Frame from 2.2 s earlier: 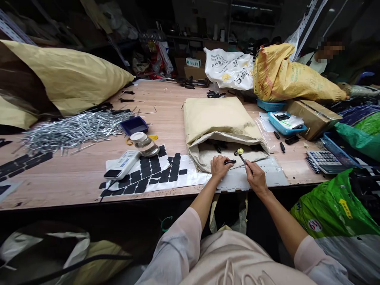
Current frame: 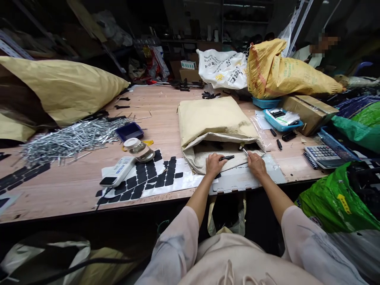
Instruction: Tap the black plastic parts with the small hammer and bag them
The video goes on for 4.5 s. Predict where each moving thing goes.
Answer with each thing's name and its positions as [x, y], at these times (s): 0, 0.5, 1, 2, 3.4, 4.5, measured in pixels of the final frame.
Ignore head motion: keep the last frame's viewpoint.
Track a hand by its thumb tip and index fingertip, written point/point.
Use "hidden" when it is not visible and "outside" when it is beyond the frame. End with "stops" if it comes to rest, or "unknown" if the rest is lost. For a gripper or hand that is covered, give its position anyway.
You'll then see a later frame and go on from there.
small hammer with yellow tip: [245, 153] [235, 156] [232, 157] [242, 152] [237, 160] [245, 153]
black plastic part: [227, 158] [226, 158] [224, 158] [233, 192] hidden hidden
black plastic part: hidden hidden hidden hidden [226, 158] [231, 168]
left hand: [225, 160]/[223, 158] [226, 160]/[225, 158] [226, 160]/[225, 158] [236, 192]/[235, 184] [229, 161]/[227, 159] [233, 169]/[231, 166]
right hand: [249, 156]/[247, 153] [240, 161]/[237, 156] [237, 162]/[234, 157] [247, 157]/[245, 154] [242, 165]/[239, 160] [248, 156]/[246, 152]

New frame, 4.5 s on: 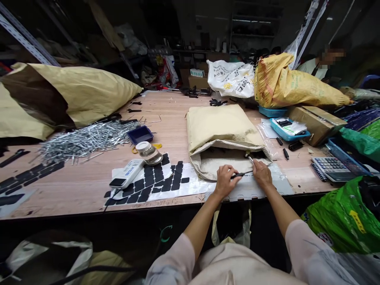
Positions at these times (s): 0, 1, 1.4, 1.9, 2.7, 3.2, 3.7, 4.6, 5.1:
small hammer with yellow tip: [251, 161] [250, 158] [251, 159] [246, 162] [244, 165] [252, 157] stops
left hand: [239, 176]/[238, 173] [224, 149]/[219, 150] [230, 167]/[229, 166] [234, 168]/[233, 165] [234, 168]/[233, 166] [235, 167]/[233, 166] [230, 222]/[229, 213] [209, 152]/[211, 151] [235, 164]/[234, 163]
right hand: [255, 164]/[253, 160] [255, 164]/[253, 161] [255, 164]/[253, 161] [250, 168]/[247, 163] [249, 170]/[246, 165] [255, 163]/[254, 160] stops

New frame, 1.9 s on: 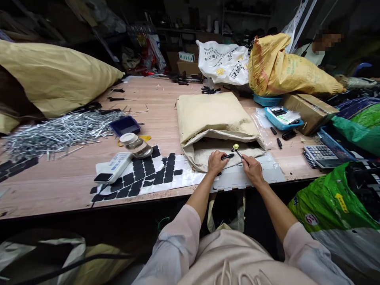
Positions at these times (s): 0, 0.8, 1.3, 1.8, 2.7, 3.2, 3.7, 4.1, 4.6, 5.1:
small hammer with yellow tip: [239, 154] [238, 156] [245, 148] [244, 149] [244, 150] [245, 149] [244, 151] [238, 153] [233, 157] [244, 149]
left hand: [227, 160]/[227, 157] [227, 160]/[227, 158] [229, 159]/[227, 158] [224, 212]/[223, 203] [201, 145]/[204, 144] [228, 156]/[228, 155] [227, 158]/[226, 156] [228, 158]/[227, 156] [228, 158]/[226, 156] [229, 161]/[229, 159]
right hand: [244, 160]/[241, 155] [242, 161]/[240, 157] [249, 155]/[248, 151] [250, 156]/[248, 153] [249, 157]/[248, 153] [249, 156]/[248, 153] [247, 157]/[245, 153] [241, 161]/[239, 155] [238, 163]/[236, 157] [249, 155]/[248, 150]

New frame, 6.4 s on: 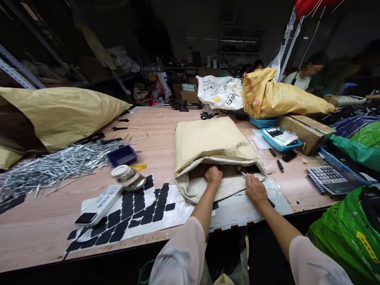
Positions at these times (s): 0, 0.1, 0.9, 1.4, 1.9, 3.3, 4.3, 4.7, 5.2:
small hammer with yellow tip: [244, 175] [244, 174] [242, 173] [245, 176] [241, 183] [246, 173] [246, 174] [241, 186] [237, 188]
black plastic part: hidden hidden [226, 187] [229, 185] [229, 185] [239, 246] hidden hidden hidden
black plastic part: hidden hidden [222, 180] [222, 180] [222, 180] [222, 180] [229, 191] stops
right hand: [249, 181]/[247, 174] [249, 181]/[247, 174] [249, 180]/[246, 175] [250, 184]/[248, 179] [245, 193]/[242, 181] [252, 184]/[249, 173] [251, 183]/[248, 174] [247, 197]/[243, 186] [243, 200]/[239, 189]

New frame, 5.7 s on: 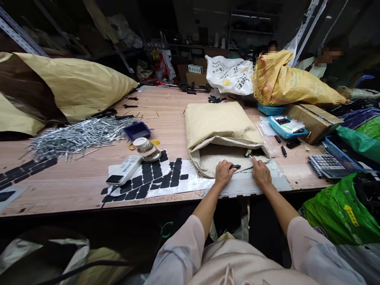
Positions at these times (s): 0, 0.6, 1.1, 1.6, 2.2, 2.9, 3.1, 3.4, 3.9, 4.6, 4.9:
small hammer with yellow tip: [251, 157] [250, 157] [248, 157] [248, 157] [248, 158] [249, 158] [249, 156] [249, 160] [241, 167] [244, 161] [248, 159]
black plastic part: hidden hidden hidden hidden hidden [219, 160] [232, 165] [230, 169] [230, 169] [231, 170] [233, 174]
left hand: [235, 168]/[234, 165] [235, 209]/[239, 207] [230, 155]/[231, 155] [257, 129]/[253, 131] [250, 118]/[248, 118] [221, 161]/[220, 158] [232, 167]/[233, 163] [230, 172]/[231, 164] [232, 172]/[231, 170] [232, 172]/[230, 171] [235, 178]/[235, 175]
right hand: [255, 164]/[253, 157] [255, 166]/[252, 158] [254, 166]/[251, 158] [253, 167]/[250, 158] [253, 167]/[251, 158] [253, 167]/[251, 158] [254, 167]/[252, 158] [255, 168]/[252, 160] [246, 178]/[243, 168] [250, 171]/[246, 162] [253, 169]/[250, 160]

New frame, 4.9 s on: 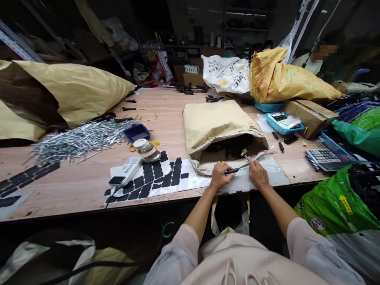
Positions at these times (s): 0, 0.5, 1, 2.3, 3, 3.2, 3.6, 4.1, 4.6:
small hammer with yellow tip: [246, 157] [244, 158] [246, 156] [243, 160] [241, 163] [243, 162] [242, 161] [246, 161] [240, 165]
left hand: [234, 175]/[233, 172] [232, 168]/[233, 163] [226, 163]/[226, 159] [230, 167]/[230, 164] [237, 190]/[236, 190] [235, 160]/[236, 158] [235, 159]/[235, 158] [233, 167]/[233, 163] [234, 166]/[232, 164]
right hand: [251, 166]/[248, 157] [250, 167]/[247, 158] [251, 166]/[249, 157] [249, 169]/[244, 160] [250, 172]/[245, 163] [251, 171]/[245, 162] [252, 171]/[246, 162] [251, 169]/[247, 160] [247, 174]/[243, 164]

